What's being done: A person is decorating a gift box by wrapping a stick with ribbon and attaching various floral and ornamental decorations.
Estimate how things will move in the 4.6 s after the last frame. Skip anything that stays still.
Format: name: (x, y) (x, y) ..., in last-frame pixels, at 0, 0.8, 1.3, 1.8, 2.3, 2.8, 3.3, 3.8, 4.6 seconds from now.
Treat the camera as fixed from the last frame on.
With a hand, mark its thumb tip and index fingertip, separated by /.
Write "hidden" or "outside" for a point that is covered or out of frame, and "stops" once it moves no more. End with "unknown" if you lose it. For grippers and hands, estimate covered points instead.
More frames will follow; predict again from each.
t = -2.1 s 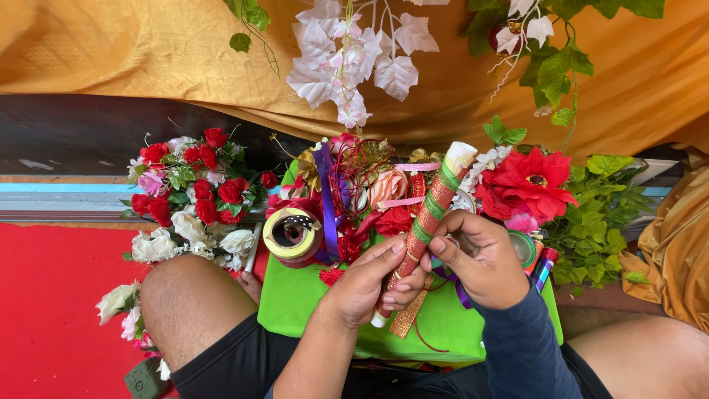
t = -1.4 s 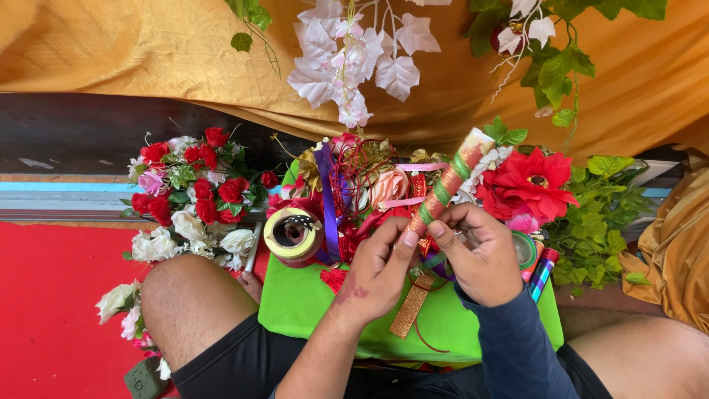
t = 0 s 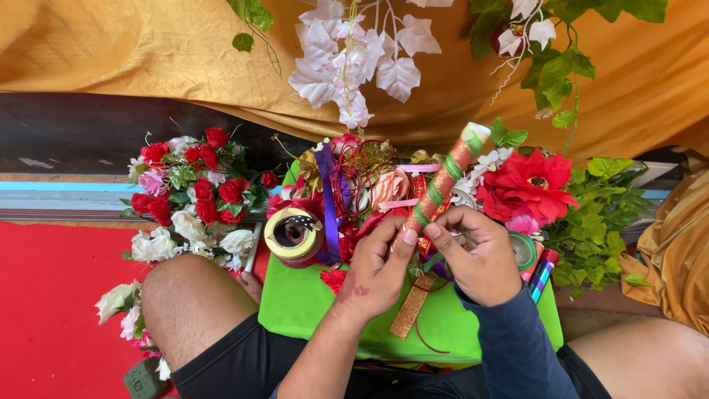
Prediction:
stick wrapped in red glitter ribbon: (425, 209) (427, 209) (427, 206) (435, 219) (423, 192) (438, 208) (432, 205) (367, 190) (254, 186)
long green ribbon with gold edges: (435, 195) (434, 196) (431, 199) (441, 210) (425, 187) (439, 207) (443, 188) (368, 190) (255, 190)
left hand: (412, 230)/(423, 233) (408, 231)/(425, 239) (405, 233)/(428, 247) (412, 239)/(436, 260) (402, 226)/(419, 231) (406, 242)/(431, 247) (411, 233)/(424, 241) (356, 212)/(382, 226) (253, 212)/(296, 231)
right hand: (433, 229)/(433, 233) (436, 233)/(437, 240) (430, 235)/(431, 240) (434, 242)/(429, 241) (436, 233)/(434, 240) (431, 238)/(429, 231) (423, 236)/(426, 233) (411, 248)/(405, 249) (434, 216)/(427, 204)

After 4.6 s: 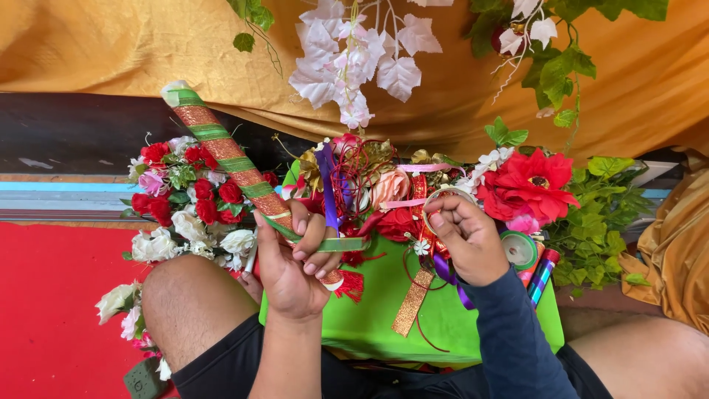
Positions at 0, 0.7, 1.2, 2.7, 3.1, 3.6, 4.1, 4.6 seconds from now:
stick wrapped in red glitter ribbon: (254, 186) (259, 190) (263, 189) (306, 189) (301, 191) (350, 199) (358, 191) (387, 192)
long green ribbon with gold edges: (255, 190) (262, 197) (266, 194) (309, 197) (303, 196) (352, 207) (359, 200) (386, 199)
left hand: (253, 212)/(296, 231) (261, 217)/(301, 239) (264, 214)/(302, 236) (304, 215)/(339, 243) (299, 216)/(337, 242) (340, 220)/(374, 242) (346, 208)/(384, 218) (371, 224)/(387, 223)
right hand: (434, 216)/(426, 203) (456, 205)/(456, 183) (433, 231)/(424, 221) (448, 254)/(439, 250) (478, 241)/(463, 212) (394, 262)/(392, 253) (411, 255)/(415, 257) (424, 241)/(428, 248)

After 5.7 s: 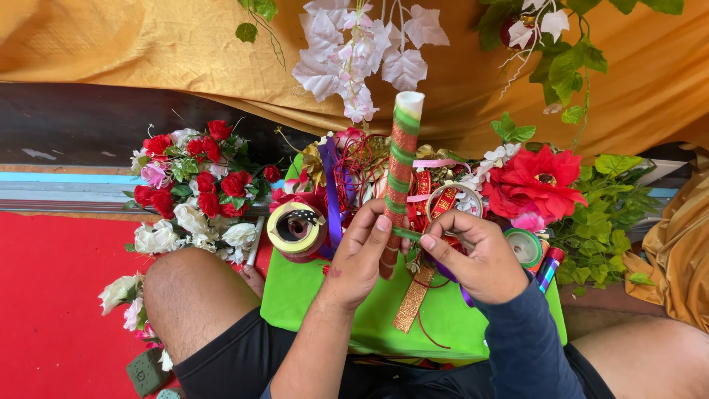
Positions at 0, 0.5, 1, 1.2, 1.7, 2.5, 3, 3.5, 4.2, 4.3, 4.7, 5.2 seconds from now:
stick wrapped in red glitter ribbon: (397, 194) (395, 194) (383, 197) (382, 197) (389, 190) (389, 196) (390, 210) (392, 215) (392, 216) (403, 219) stops
long green ribbon with gold edges: (397, 188) (394, 181) (381, 191) (381, 191) (388, 188) (389, 199) (395, 208) (399, 214) (391, 221) (402, 226) (399, 230) (398, 235)
left hand: (379, 222)/(400, 217) (380, 213)/(401, 205) (389, 214)/(411, 197) (387, 213)/(414, 196) (371, 215)/(386, 210) (371, 217)/(393, 199) (370, 216)/(391, 205) (382, 222)/(392, 201) (385, 228)/(408, 206) (403, 234)/(406, 207) (411, 233)/(412, 204) (414, 231)/(405, 196)
right hand: (425, 238)/(430, 243) (419, 236)/(423, 239) (414, 235)/(419, 238) (413, 235)/(417, 238) (402, 238)/(412, 238) (430, 230)/(441, 234) (502, 206)/(493, 209) (572, 211)/(555, 222) (437, 224)/(432, 220) (436, 223)/(435, 214) (408, 246)/(416, 226) (411, 246)/(410, 229)

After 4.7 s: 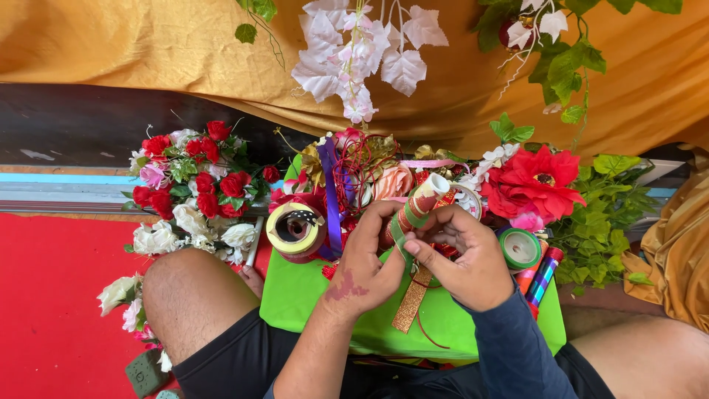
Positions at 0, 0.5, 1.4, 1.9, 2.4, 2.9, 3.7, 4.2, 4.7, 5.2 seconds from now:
stick wrapped in red glitter ribbon: (405, 219) (401, 220) (380, 230) (384, 229) (390, 230) (400, 235) (372, 245) (349, 241) (354, 242) (364, 243)
long green ribbon with gold edges: (400, 231) (399, 235) (435, 235) (455, 223) (414, 241) (440, 230) (450, 250) (519, 109) (465, 136) (434, 151)
left hand: (412, 233)/(413, 205) (415, 231)/(406, 197) (405, 230)/(408, 204) (390, 235)/(395, 218) (394, 235)/(409, 211) (415, 233)/(414, 214) (375, 225)/(395, 218) (335, 218)/(362, 210) (357, 218)/(369, 212) (394, 225)/(386, 213)
right hand: (409, 246)/(417, 226) (412, 246)/(411, 229) (476, 238)/(469, 240) (477, 216)/(465, 216) (420, 250)/(417, 232) (445, 237)/(435, 233) (504, 206)/(501, 206) (670, 11)/(643, 14) unknown

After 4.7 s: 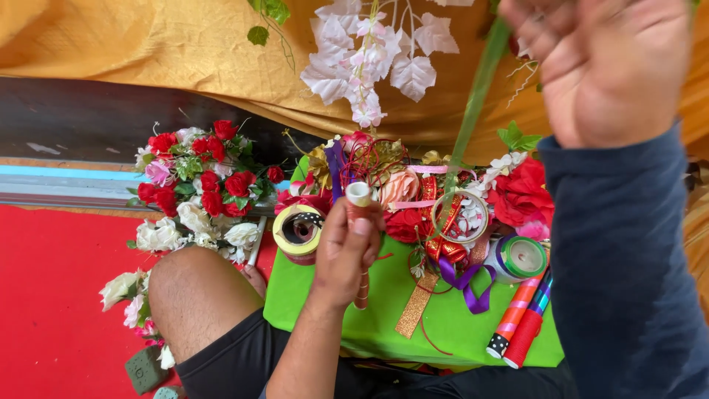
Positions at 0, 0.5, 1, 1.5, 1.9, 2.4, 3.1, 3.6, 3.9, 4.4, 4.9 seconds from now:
stick wrapped in red glitter ribbon: (360, 244) (369, 245) (360, 263) (362, 272) (358, 277) stops
long green ribbon with gold edges: (476, 141) (443, 155) (461, 169) stops
small white artificial flower: (418, 269) (418, 269) (418, 269) (418, 269) (418, 269) (418, 269) (412, 263) (414, 267) (416, 270) (423, 242) (422, 243)
short green ribbon: hidden hidden hidden hidden hidden hidden (417, 248) (413, 250) (418, 253) (434, 232) (436, 234)
left hand: (363, 220)/(375, 214) (400, 228)/(392, 216) (400, 261)/(402, 238) (397, 292)/(398, 274) (400, 303)/(398, 271) (423, 258)/(422, 257) (398, 257)/(397, 256) (398, 263)/(398, 260) (400, 265)/(399, 264) (404, 239)/(408, 239) (420, 252)/(428, 234)

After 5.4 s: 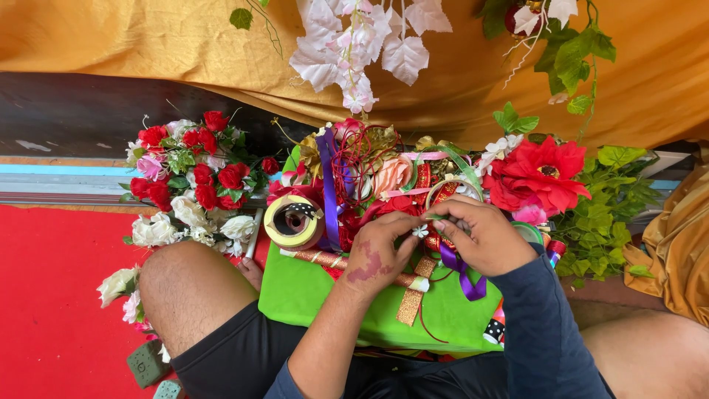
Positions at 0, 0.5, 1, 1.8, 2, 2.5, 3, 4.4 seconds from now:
small white artificial flower: (421, 231) (422, 232) (418, 234) (414, 230) (413, 229) (410, 228) (420, 237) (406, 249)
short green ribbon: (433, 218) (440, 213) (458, 215) (440, 248) (442, 259) (435, 259) (437, 252) (430, 231)
left hand: (419, 236)/(426, 225) (420, 238)/(425, 230) (421, 238)/(423, 239) (422, 236)/(430, 224) (422, 237)/(427, 218) (423, 239)/(422, 215) (420, 225)/(429, 226) (410, 228)/(416, 220)
right hand: (436, 216)/(427, 215) (436, 212)/(417, 207) (456, 219)/(442, 196) (443, 224)/(431, 212) (440, 223)/(428, 210) (431, 245)/(423, 214) (438, 232)/(433, 219) (424, 241)/(420, 222)

